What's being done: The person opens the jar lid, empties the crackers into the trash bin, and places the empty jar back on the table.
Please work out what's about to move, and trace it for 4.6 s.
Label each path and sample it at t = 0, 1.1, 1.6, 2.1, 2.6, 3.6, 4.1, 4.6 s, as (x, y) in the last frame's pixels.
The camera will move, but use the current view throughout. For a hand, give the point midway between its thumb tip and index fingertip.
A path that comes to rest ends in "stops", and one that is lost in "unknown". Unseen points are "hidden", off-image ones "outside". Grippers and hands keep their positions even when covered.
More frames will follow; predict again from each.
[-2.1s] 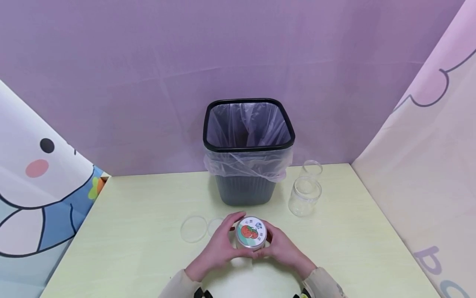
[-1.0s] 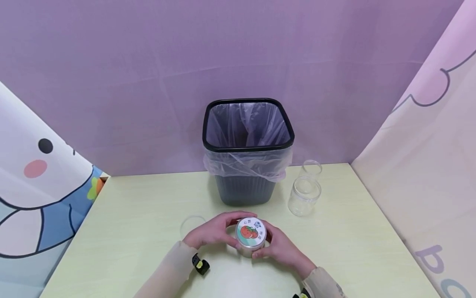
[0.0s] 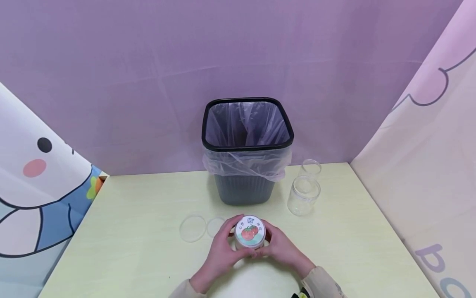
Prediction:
round lid with fruit label: (250, 231) (250, 231) (250, 231) (250, 230) (249, 229) (224, 220) (190, 220) (167, 220)
left hand: (248, 233) (243, 230) (246, 231) (246, 230) (244, 229) (218, 222) (184, 222) (161, 220)

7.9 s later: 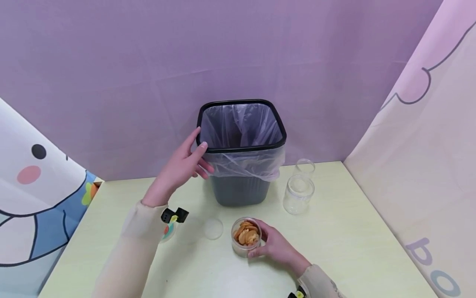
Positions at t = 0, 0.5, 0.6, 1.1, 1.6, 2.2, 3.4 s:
clear plastic cracker jar: (246, 237) (247, 235) (249, 231) (268, 205) (303, 169) (309, 134) (290, 111)
pile of orange crackers: (247, 234) (247, 232) (250, 228) (269, 202) (303, 168) (309, 134) (291, 111)
right hand: (245, 237) (245, 235) (248, 231) (268, 205) (302, 170) (307, 134) (290, 111)

